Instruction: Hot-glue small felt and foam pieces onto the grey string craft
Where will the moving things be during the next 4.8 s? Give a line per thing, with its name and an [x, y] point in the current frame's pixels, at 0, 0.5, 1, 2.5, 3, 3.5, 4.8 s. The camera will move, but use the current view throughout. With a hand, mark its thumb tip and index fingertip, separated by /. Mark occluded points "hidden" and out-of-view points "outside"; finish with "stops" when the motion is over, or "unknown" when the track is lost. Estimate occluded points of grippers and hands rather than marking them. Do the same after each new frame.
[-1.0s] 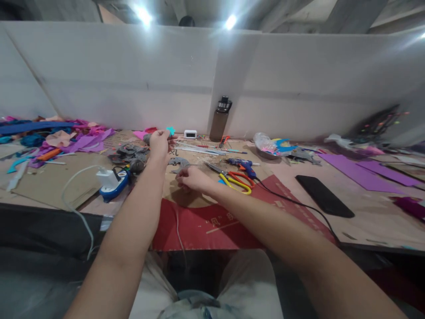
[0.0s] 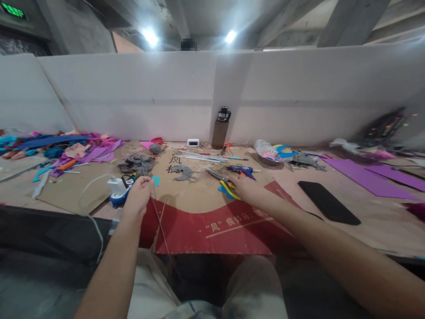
teal foam piece on grey string: [156, 181] [156, 180] [150, 179] [184, 148] [211, 145] [203, 150] [220, 165]
scissors with yellow and red handles: [226, 184] [217, 170] [176, 178] [233, 185] [249, 191] stops
left hand: [158, 178]/[152, 181] [158, 177]/[152, 181] [151, 176]/[147, 181] [184, 148]/[178, 151] [210, 144]/[208, 147] [204, 150]/[200, 153] [222, 165]/[215, 168]
right hand: [231, 187]/[230, 182] [220, 177]/[213, 166] [168, 179]/[170, 187] [233, 185]/[236, 180] [239, 167]/[232, 163] unknown

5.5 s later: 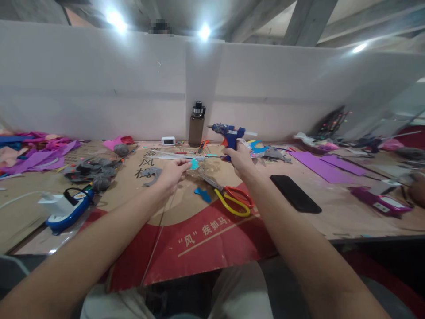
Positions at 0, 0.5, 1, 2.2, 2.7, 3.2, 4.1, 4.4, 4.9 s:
teal foam piece on grey string: [195, 165] [183, 161] [183, 162] [186, 163] [185, 163] [205, 171] [206, 174] [207, 174] [198, 171]
blue hot glue gun: [229, 135] [212, 151] [208, 157] [207, 157] [209, 156] [218, 164] [222, 163] stops
left hand: [195, 163]/[192, 164] [185, 160]/[183, 161] [185, 162]/[181, 162] [185, 162]/[185, 161] [186, 162]/[185, 161] [203, 170]/[202, 168] [205, 171]/[202, 173] [205, 172]/[202, 173] [199, 169]/[196, 169]
right hand: [224, 150]/[226, 146] [210, 162]/[208, 158] [207, 166]/[204, 156] [207, 168]/[204, 158] [208, 166]/[206, 158] [220, 166]/[224, 168] [203, 163]/[199, 164] [204, 163]/[204, 166] [213, 158]/[215, 162]

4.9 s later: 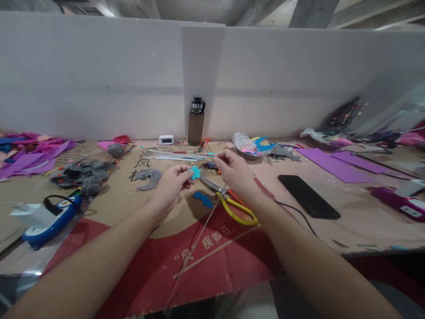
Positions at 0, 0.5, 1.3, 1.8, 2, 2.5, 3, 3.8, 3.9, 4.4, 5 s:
teal foam piece on grey string: [196, 173] [197, 176] [199, 179] [197, 177] [198, 177] [201, 180] [201, 182] [200, 178] [200, 178] [200, 179] [203, 180]
left hand: [197, 171]/[194, 171] [200, 174]/[199, 173] [204, 174]/[203, 176] [199, 174]/[199, 178] [198, 174]/[199, 176] [200, 178]/[201, 180] [201, 179]/[202, 180] [200, 176]/[200, 176] [199, 177]/[200, 177] [200, 177]/[200, 177] [205, 177]/[205, 177]
right hand: [213, 158]/[216, 163] [205, 170]/[201, 174] [204, 173]/[201, 175] [202, 175]/[197, 170] [205, 172]/[203, 174] [203, 170]/[205, 175] [201, 169]/[206, 176] [203, 172]/[206, 177] [203, 173]/[206, 178] [202, 173]/[205, 178] [206, 174]/[208, 178]

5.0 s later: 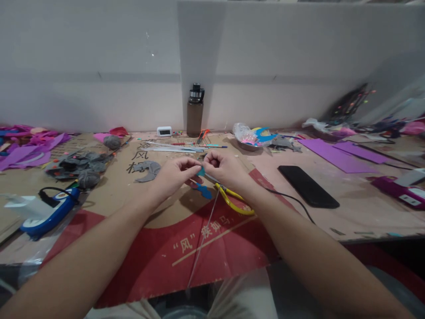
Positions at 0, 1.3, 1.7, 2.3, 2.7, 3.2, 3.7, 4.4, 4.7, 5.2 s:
teal foam piece on grey string: [201, 171] [176, 144] [180, 148] [176, 148] stops
blue hot glue gun: hidden [220, 160] [217, 156] [211, 150] [207, 146] [207, 146] [206, 147] stops
left hand: [203, 168]/[203, 167] [174, 141]/[172, 142] [177, 143]/[177, 144] [173, 143]/[174, 144] [169, 141]/[169, 143] [171, 143]/[172, 145] stops
right hand: [204, 165]/[207, 168] [219, 148]/[219, 156] unknown

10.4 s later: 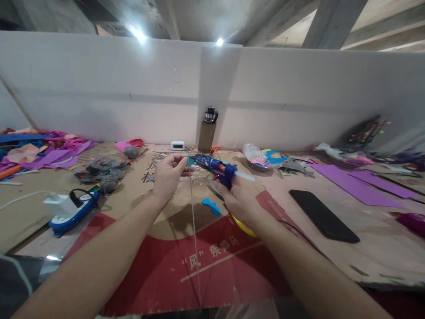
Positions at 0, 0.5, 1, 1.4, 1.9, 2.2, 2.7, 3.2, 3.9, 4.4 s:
teal foam piece on grey string: [191, 161] [190, 162] [190, 162] [197, 165] [197, 166] [200, 167] [200, 168] [201, 169] [204, 171] [199, 174]
blue hot glue gun: [220, 168] [219, 168] [229, 165] [244, 179] stops
left hand: [190, 156]/[188, 157] [188, 156]/[187, 157] [187, 158]/[188, 159] [193, 165]/[195, 164] [193, 165]/[197, 162] [198, 165]/[200, 162] [201, 164]/[200, 164] [202, 166]/[201, 166] [204, 168]/[204, 166] [201, 168]/[200, 170]
right hand: [216, 179]/[213, 174] [215, 179]/[212, 173] [227, 174]/[228, 172] [230, 167]/[233, 169] [200, 167]/[203, 168] [204, 167]/[204, 171] [203, 169]/[202, 175] [204, 167]/[205, 175] [206, 165]/[207, 170] [202, 169]/[203, 174]

